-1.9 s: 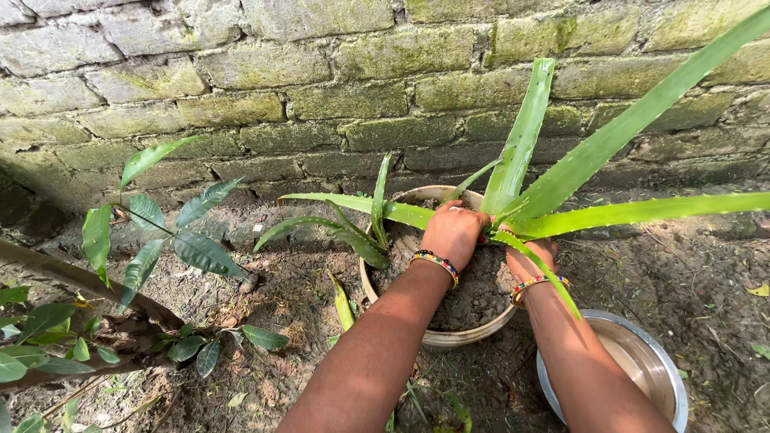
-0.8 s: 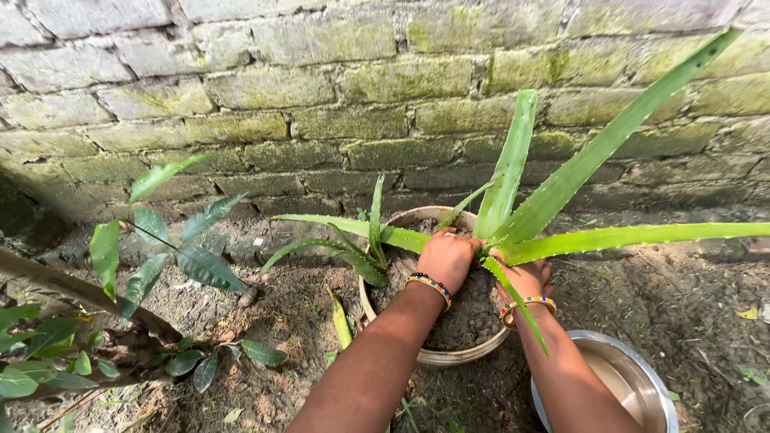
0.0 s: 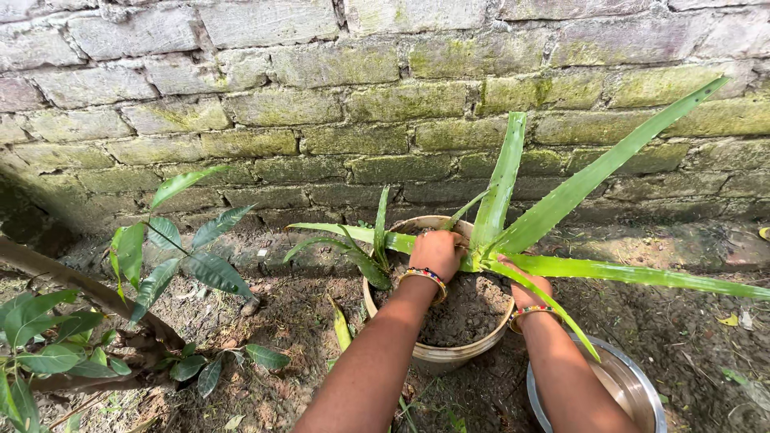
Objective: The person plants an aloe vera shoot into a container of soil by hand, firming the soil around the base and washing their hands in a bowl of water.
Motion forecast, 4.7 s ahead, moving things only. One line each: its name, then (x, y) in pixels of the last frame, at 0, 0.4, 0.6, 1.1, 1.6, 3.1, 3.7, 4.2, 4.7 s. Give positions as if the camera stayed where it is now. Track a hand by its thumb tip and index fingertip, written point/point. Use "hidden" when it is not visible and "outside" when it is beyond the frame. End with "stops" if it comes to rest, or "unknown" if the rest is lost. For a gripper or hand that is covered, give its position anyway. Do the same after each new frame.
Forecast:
left hand: (465, 251)/(464, 245) (461, 251)/(461, 249) (464, 252)/(460, 250) (454, 241)/(454, 245) (470, 251)/(453, 237) (437, 301)/(434, 273) (442, 303)/(428, 278) (433, 298)/(427, 282) (434, 299)/(425, 275)
right hand: (502, 258)/(507, 253) (493, 260)/(509, 258) (494, 261)/(513, 260) (491, 263)/(510, 266) (500, 270)/(516, 273) (549, 368)/(549, 375) (558, 350)/(564, 349) (475, 322)/(485, 327) (454, 221)/(450, 211)

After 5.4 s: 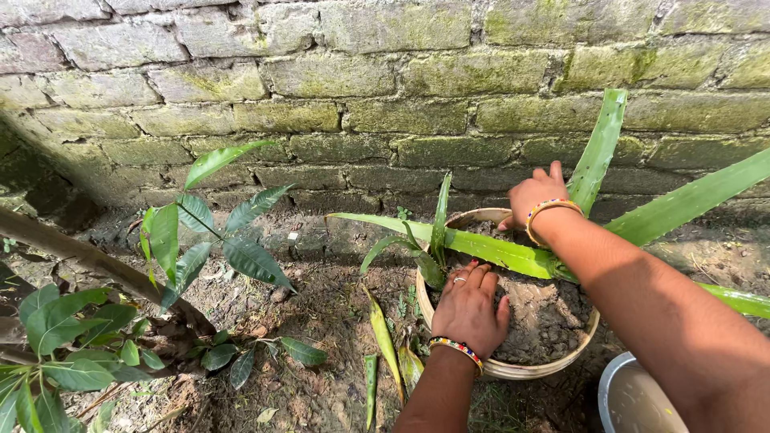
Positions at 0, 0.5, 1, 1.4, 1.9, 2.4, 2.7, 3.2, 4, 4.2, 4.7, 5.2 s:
left hand: (505, 300)/(491, 276) (506, 300)/(490, 278) (505, 300)/(488, 280) (505, 300)/(489, 280) (506, 300)/(490, 281) (506, 300)/(490, 281) (507, 299)/(490, 281) (506, 300)/(491, 283) (482, 325)/(482, 300) (482, 328)/(482, 302) (480, 300)/(488, 283) (480, 296)/(478, 281)
right hand: (501, 233)/(523, 210) (555, 195)/(556, 162) (531, 192)/(510, 189) (531, 225)/(504, 231) (512, 228)/(512, 226) (531, 226)/(536, 224) (527, 226)/(534, 225) (541, 226)/(542, 219) (616, 389)/(610, 380) (620, 394)/(614, 387) (561, 364)/(547, 338) (512, 296)/(508, 249)

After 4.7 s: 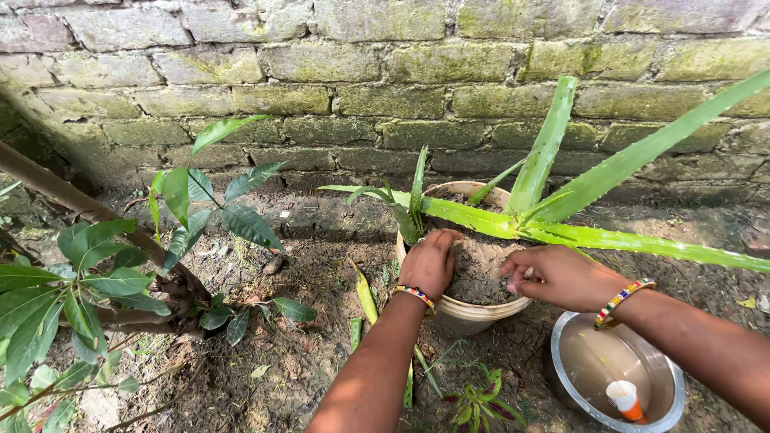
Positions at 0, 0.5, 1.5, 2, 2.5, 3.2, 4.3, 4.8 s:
right hand: (511, 289)/(502, 273) (480, 253)/(477, 214) (524, 211)/(520, 210) (521, 210)/(518, 210) (521, 200)/(524, 198) (541, 301)/(535, 297) (511, 216)/(515, 220) (509, 220)/(508, 218)

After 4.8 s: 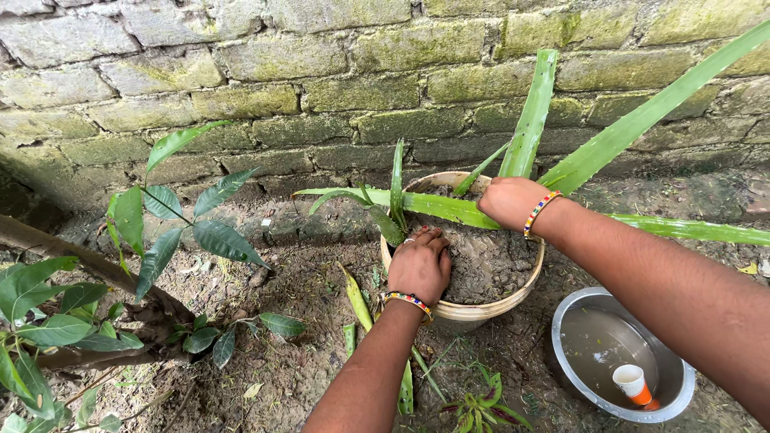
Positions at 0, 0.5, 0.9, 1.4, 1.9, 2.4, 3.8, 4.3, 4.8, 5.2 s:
right hand: (498, 213)/(498, 211) (503, 210)/(503, 203) (503, 190)/(504, 185) (517, 205)/(510, 203) (512, 205)/(505, 205) (506, 212)/(504, 201) (537, 197)/(528, 191) (557, 301)/(521, 309) (551, 311)/(538, 306) (550, 308)/(543, 300)

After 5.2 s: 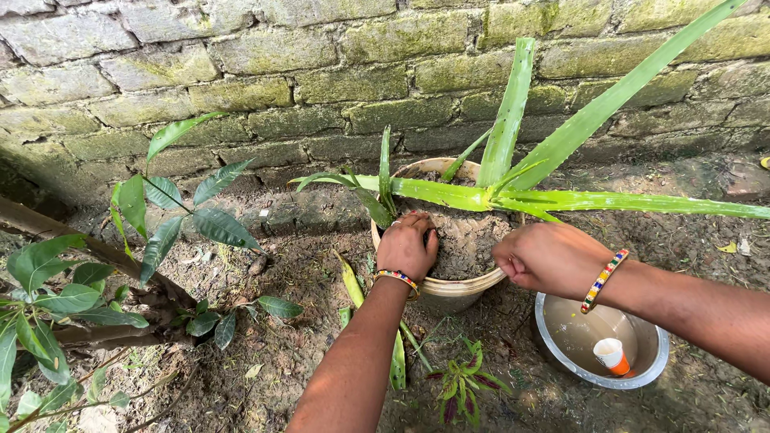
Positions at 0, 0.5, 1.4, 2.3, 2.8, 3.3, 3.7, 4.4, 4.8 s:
left hand: (432, 234)/(428, 228) (433, 233)/(428, 226) (387, 238)/(374, 233) (390, 238)/(366, 214) (420, 261)/(414, 234) (440, 271)/(437, 233) (436, 273)/(439, 238) (435, 276)/(435, 233) (433, 271)/(435, 229)
right hand: (524, 278)/(519, 271) (515, 263)/(500, 257) (504, 262)/(499, 258) (491, 248)/(479, 243) (489, 265)/(504, 259) (502, 273)/(510, 267) (506, 293)/(514, 284) (499, 270)/(478, 263) (491, 275)/(478, 270)

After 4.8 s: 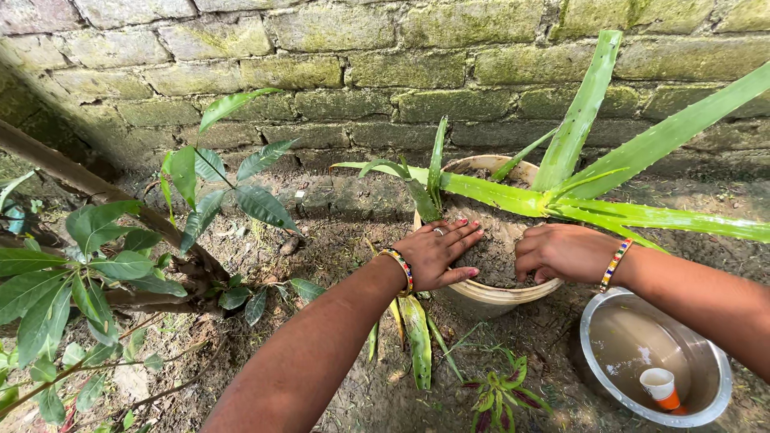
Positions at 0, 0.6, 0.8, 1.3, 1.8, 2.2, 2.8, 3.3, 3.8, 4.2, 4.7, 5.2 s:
left hand: (473, 274)/(477, 229) (473, 273)/(477, 230) (476, 271)/(481, 228) (505, 280)/(511, 241) (514, 287)/(515, 244) (517, 293)/(514, 248) (513, 287)/(506, 237) (488, 264)/(495, 227) (466, 262)/(457, 225) (449, 281)/(407, 248) (415, 230)/(391, 224) (415, 234)/(395, 222)
right hand: (537, 285)/(522, 278) (536, 269)/(528, 260) (557, 303)/(557, 299) (575, 357)/(572, 345) (567, 329)/(564, 320) (559, 321)/(556, 311) (556, 314)/(553, 305) (575, 341)/(571, 327) (520, 286)/(521, 277) (505, 259)/(505, 255) (503, 269)/(495, 259) (484, 258)/(491, 246)

